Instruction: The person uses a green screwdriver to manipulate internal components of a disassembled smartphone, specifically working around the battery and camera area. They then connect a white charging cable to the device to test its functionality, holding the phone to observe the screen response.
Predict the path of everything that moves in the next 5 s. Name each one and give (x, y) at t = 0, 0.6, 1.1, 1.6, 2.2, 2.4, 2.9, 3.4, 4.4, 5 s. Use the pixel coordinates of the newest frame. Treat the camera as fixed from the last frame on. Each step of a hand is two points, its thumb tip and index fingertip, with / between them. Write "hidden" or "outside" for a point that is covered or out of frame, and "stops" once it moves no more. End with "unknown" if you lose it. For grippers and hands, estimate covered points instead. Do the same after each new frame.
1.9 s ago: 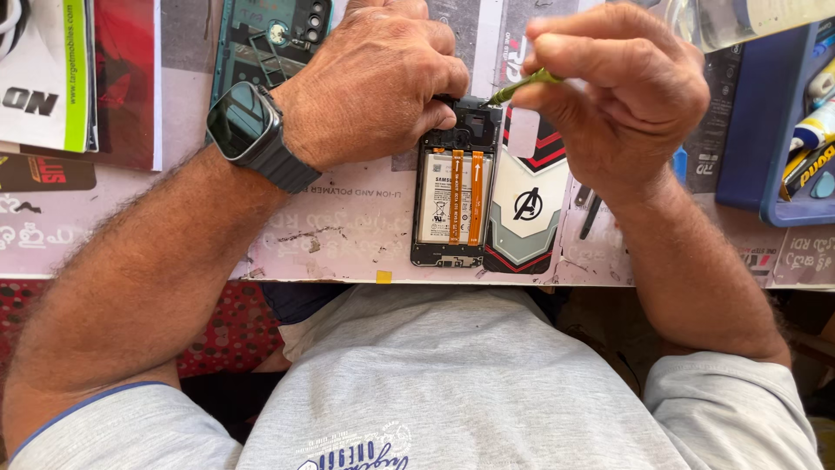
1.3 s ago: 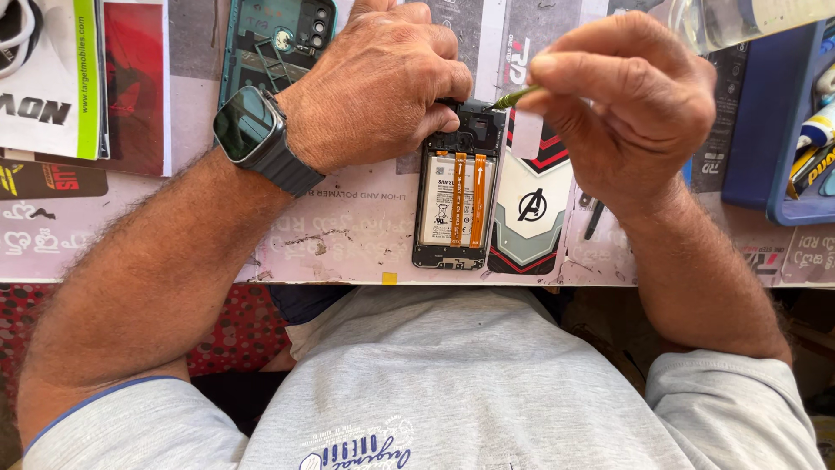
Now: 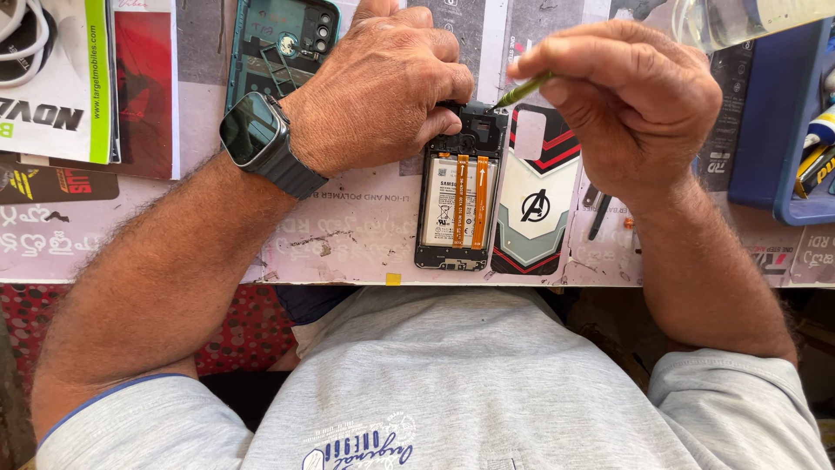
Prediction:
green screwdriver: (528, 87) (522, 96) (523, 102) (527, 99) (540, 88) (531, 96) (536, 92) (541, 90) (550, 78) (577, 63)
left hand: (459, 127)/(460, 104) (458, 124)/(462, 99) (457, 126)/(467, 62) (456, 126)/(465, 66) (455, 125)/(463, 68) (454, 126)/(464, 69) (454, 128)/(459, 78) (453, 128)/(458, 79) (470, 128)/(479, 89) (259, 82)/(269, 79)
right hand: (532, 104)/(546, 78) (528, 111)/(540, 77) (521, 114)/(538, 88) (532, 108)/(547, 80) (549, 95)/(560, 66) (539, 105)/(549, 78) (545, 92)/(552, 70) (545, 95)/(557, 61) (566, 78)/(599, 30) (593, 61)/(631, 15)

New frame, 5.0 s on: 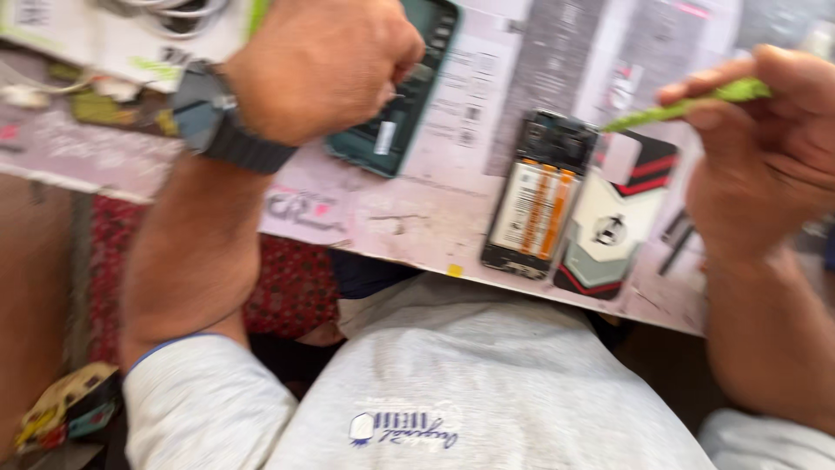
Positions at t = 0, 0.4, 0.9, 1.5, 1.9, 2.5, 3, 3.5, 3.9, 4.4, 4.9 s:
green screwdriver: (685, 106) (665, 133) (640, 151) (637, 150) (620, 166) (615, 161) (611, 157) (603, 161) (612, 159) stops
left hand: (380, 80)/(389, 78) (505, 120)/(521, 94) (530, 151)/(554, 125) (535, 149)/(558, 120) (536, 154)/(559, 125) (535, 148)/(559, 124) (538, 144)/(562, 120) stops
right hand: (702, 106)/(753, 67) (684, 133)/(740, 103) (646, 160)/(714, 127) (648, 157)/(712, 125) (622, 171)/(671, 141) (606, 191)/(609, 184) (623, 163)/(642, 139) (615, 179)/(616, 155) (625, 172)/(634, 150) (623, 172)/(630, 154) (613, 193)/(629, 166)

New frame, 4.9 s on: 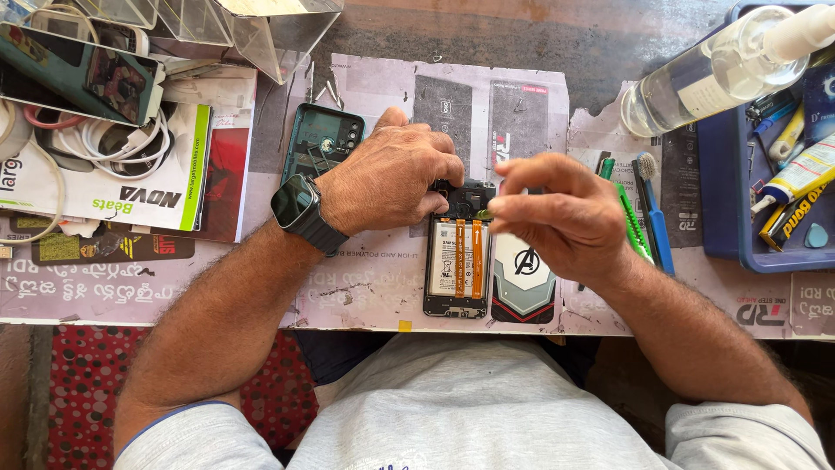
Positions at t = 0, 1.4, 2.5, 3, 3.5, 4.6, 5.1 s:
green screwdriver: (485, 214) (486, 227) (485, 228) (486, 225) (490, 222) (498, 217) (519, 208)
left hand: (444, 206)/(458, 187) (441, 220)/(451, 200) (440, 225)/(447, 203) (442, 224)/(451, 202) (442, 223)/(451, 201) (440, 220)/(456, 207) (452, 225)/(446, 222)
right hand: (495, 236)/(497, 215) (503, 231)/(501, 219) (500, 238)/(497, 225) (495, 235)/(496, 217) (502, 226)/(501, 213) (515, 219)/(517, 193) (536, 208)/(548, 172)

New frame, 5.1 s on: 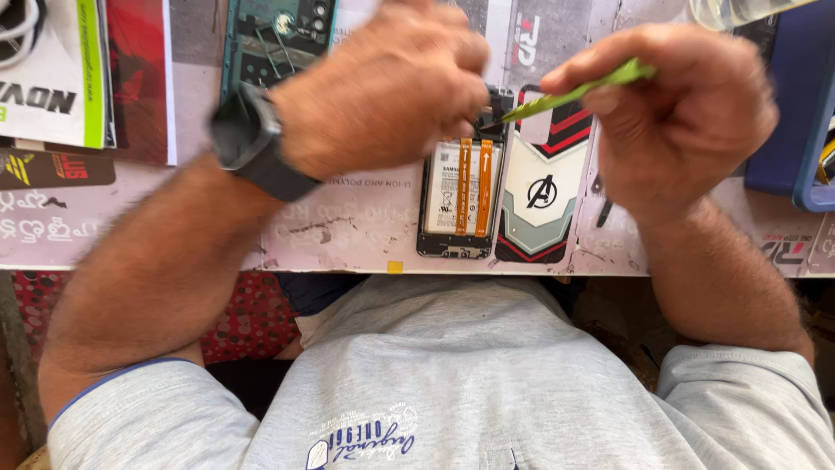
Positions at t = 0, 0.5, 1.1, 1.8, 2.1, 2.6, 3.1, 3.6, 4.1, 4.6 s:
green screwdriver: (574, 94) (629, 87) (588, 112) (580, 111) (556, 125) (548, 128) (556, 119) stops
disassembled smartphone with exposed battery: (463, 175) (463, 175) (472, 166) (472, 163) (473, 161) (472, 167) stops
left hand: (467, 118)/(460, 113) (262, 83)/(273, 65) (450, 125)/(485, 76) (450, 132)/(476, 70) (455, 132)/(480, 72) (448, 135)/(475, 83) (451, 111)/(473, 81) (450, 105)/(473, 86) stops
right hand: (598, 94)/(635, 34) (650, 80)/(689, 33) (610, 111)/(663, 67) (594, 113)/(648, 74) (550, 146)/(583, 113) (566, 153)/(574, 122) (577, 120)/(588, 89) (566, 130)/(582, 103) (565, 131)/(576, 107) (573, 126)/(583, 102)

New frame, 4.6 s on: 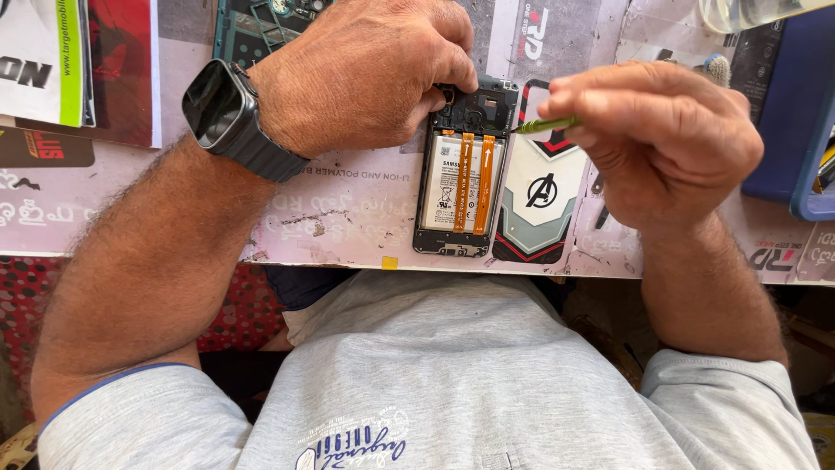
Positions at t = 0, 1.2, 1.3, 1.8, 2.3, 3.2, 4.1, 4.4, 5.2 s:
green screwdriver: (551, 124) (549, 130) (552, 120) (555, 122) (557, 120) (555, 128) (553, 128) (553, 125) (574, 108)
right hand: (570, 129)/(582, 106) (560, 143)/(581, 114) (569, 128)/(584, 104) (572, 124)/(587, 102) (579, 120)/(587, 100) (563, 137)/(586, 103) (566, 137)/(583, 106) (575, 126)/(590, 97) (593, 112)/(636, 71)

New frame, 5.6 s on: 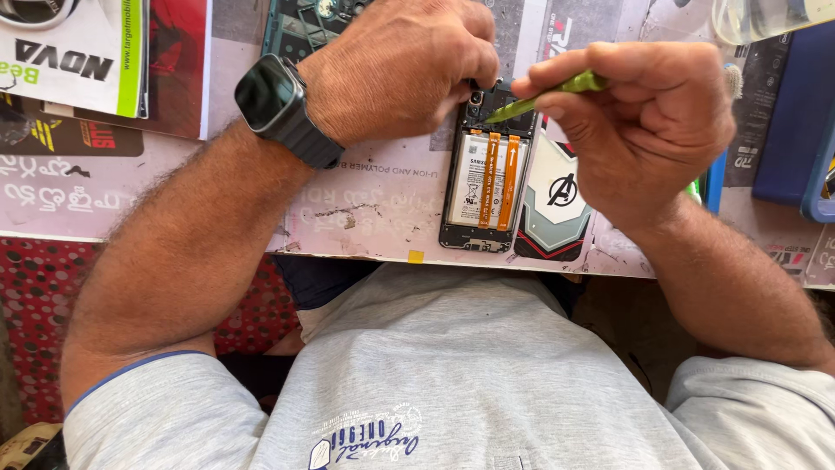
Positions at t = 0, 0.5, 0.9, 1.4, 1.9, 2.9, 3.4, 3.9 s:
green screwdriver: (541, 98) (528, 103) (499, 77) (495, 63) (495, 49) (485, 46) (547, 85) (621, 86)
disassembled smartphone with exposed battery: (488, 167) (487, 171) (479, 159) (470, 145) (468, 141) (460, 143) (460, 152) (460, 152)
left hand: (475, 93)/(489, 81) (453, 114)/(476, 90) (457, 95)/(477, 61) (462, 71)/(470, 50) (463, 62)/(463, 34) (455, 37)/outside outside (307, 31)/(330, 24)
right hand: (561, 105)/(606, 63) (531, 114)/(532, 84) (505, 89)/(500, 62) (493, 67)/(491, 47) (499, 61)/(496, 37) (484, 61)/(485, 33) (525, 49)/(536, 1) (611, 59)/(617, 34)

